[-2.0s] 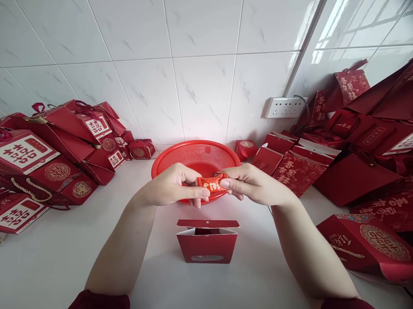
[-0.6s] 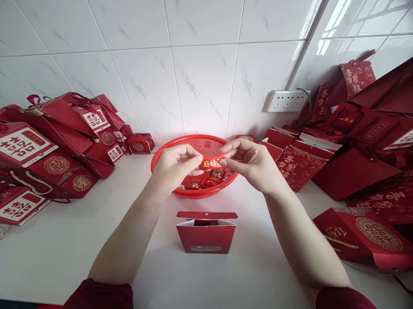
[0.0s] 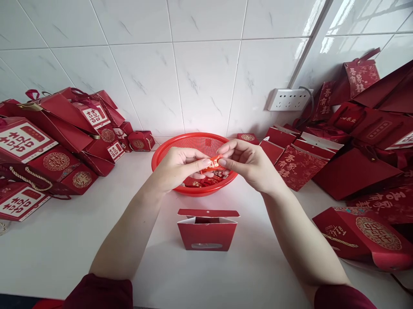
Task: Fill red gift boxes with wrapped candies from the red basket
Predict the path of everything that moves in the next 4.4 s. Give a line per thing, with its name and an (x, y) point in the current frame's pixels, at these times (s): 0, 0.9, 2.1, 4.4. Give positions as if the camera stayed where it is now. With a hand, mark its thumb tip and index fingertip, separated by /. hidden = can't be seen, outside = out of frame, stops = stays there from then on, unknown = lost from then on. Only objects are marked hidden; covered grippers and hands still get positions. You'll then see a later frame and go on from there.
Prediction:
orange-red wrapped candy: (214, 162) (231, 193) hidden hidden
red gift box with oval window: (208, 233) (206, 224) (209, 211) (208, 225)
left hand: (215, 161)/(216, 162) (208, 199)/(199, 207) (211, 186)/(212, 191) (194, 204)/(201, 203)
right hand: (219, 163)/(220, 154) (253, 190)/(248, 194) (221, 186)/(216, 190) unknown

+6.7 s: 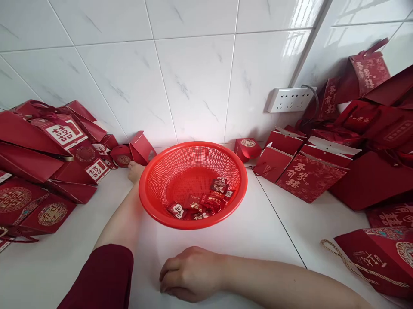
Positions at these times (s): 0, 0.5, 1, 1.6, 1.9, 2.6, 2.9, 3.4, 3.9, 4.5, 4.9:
red gift box with gold rope handles: (382, 259) (382, 259) (382, 259) (382, 259) (396, 254) (285, 236) (287, 240) (222, 265) (221, 268) (224, 276) (221, 279)
right hand: (169, 296)/(163, 292) (170, 297)/(163, 292) (204, 274)/(191, 271) outside (408, 210)/outside (299, 278)/(306, 217) (309, 238)/(298, 240) (238, 229)/(243, 237) (229, 252)/(235, 257) (265, 267)/(245, 247) (251, 248)/(263, 260)

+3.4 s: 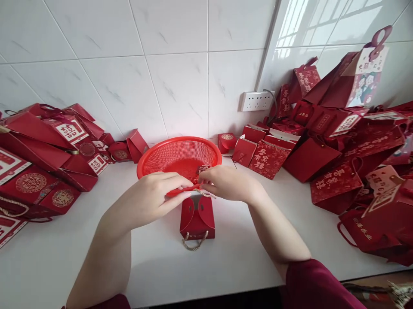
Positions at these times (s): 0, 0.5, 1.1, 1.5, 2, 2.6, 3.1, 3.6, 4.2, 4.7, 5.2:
red gift box with gold rope handles: (197, 216) (198, 222) (200, 226) (197, 227) (198, 227) (191, 215) (192, 220) (203, 230) (213, 236) (214, 242) (202, 225)
left hand: (187, 195)/(192, 191) (199, 230)/(194, 217) (191, 242)/(196, 217) (186, 244)/(187, 218) (195, 256)/(188, 239) (192, 243)/(188, 211) (184, 240)/(183, 214) (199, 265)/(197, 214) (193, 243)/(202, 238) (192, 249)/(204, 244) (190, 233)/(192, 212)
right hand: (203, 185)/(207, 191) (199, 202)/(204, 206) (221, 209)/(211, 201) (214, 201)/(221, 206) (203, 192)/(211, 200) (199, 234)/(197, 240) (189, 293)/(193, 269) (201, 176)/(200, 182) (203, 191)/(195, 169) (203, 189)/(200, 174) (201, 181)/(201, 181)

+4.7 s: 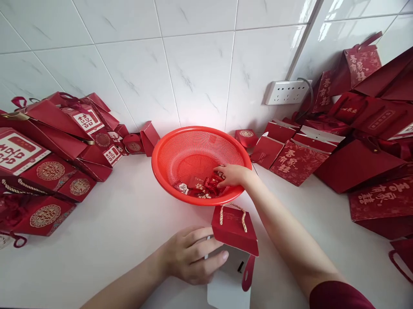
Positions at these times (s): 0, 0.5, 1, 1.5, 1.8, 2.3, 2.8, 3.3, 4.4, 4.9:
red gift box with gold rope handles: (232, 253) (218, 231) (213, 226) (215, 218) (226, 219) (226, 219) (226, 219) (226, 219) (219, 215) (219, 214)
dark red candy with round white label: (219, 175) (215, 173) (216, 156) (235, 182) (222, 175) (226, 161) (220, 164) (245, 142) (214, 213) (214, 213)
left hand: (207, 258)/(223, 257) (204, 239)/(208, 217) (199, 238)/(203, 213) (205, 235)/(206, 200) (196, 200)/(197, 184) (229, 165)/(230, 172) (215, 161)/(217, 176) (231, 189)/(216, 202) (213, 220)/(226, 187) (213, 218)/(227, 193)
right hand: (217, 188)/(214, 171) (216, 179)/(215, 179) (226, 151)/(221, 140) (230, 171)/(253, 180) (227, 165)/(239, 176) (242, 153)/(244, 170) (228, 168)/(229, 175) (261, 146)/(263, 149) (230, 176)/(225, 181) (245, 165)/(243, 166)

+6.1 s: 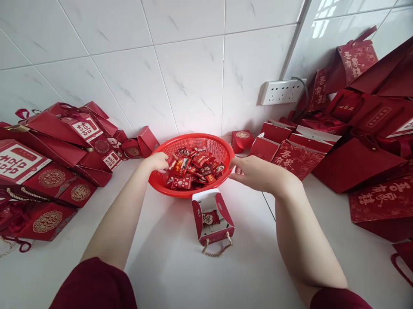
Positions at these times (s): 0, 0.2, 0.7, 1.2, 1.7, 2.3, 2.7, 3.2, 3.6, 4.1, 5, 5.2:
flat red and gold candy packet: hidden (180, 145) (205, 162) (212, 164) (208, 207) (212, 224) stops
right hand: (227, 174)/(229, 174) (222, 168)/(225, 171) (217, 157)/(220, 161) (222, 158)/(221, 162) (207, 187)/(201, 195) (211, 175)/(203, 182) (206, 171)/(207, 176) stops

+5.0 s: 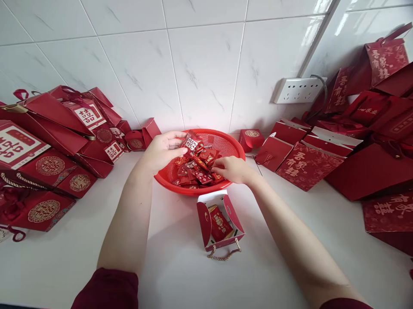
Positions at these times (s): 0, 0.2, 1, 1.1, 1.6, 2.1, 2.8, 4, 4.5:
left hand: (190, 151)/(190, 137) (187, 149)/(187, 137) (198, 183)/(201, 169) (199, 182)/(200, 170) (199, 180)/(201, 179) (185, 189)/(190, 167) (189, 178)/(188, 180) (193, 183)/(193, 185) (197, 185)/(191, 184)

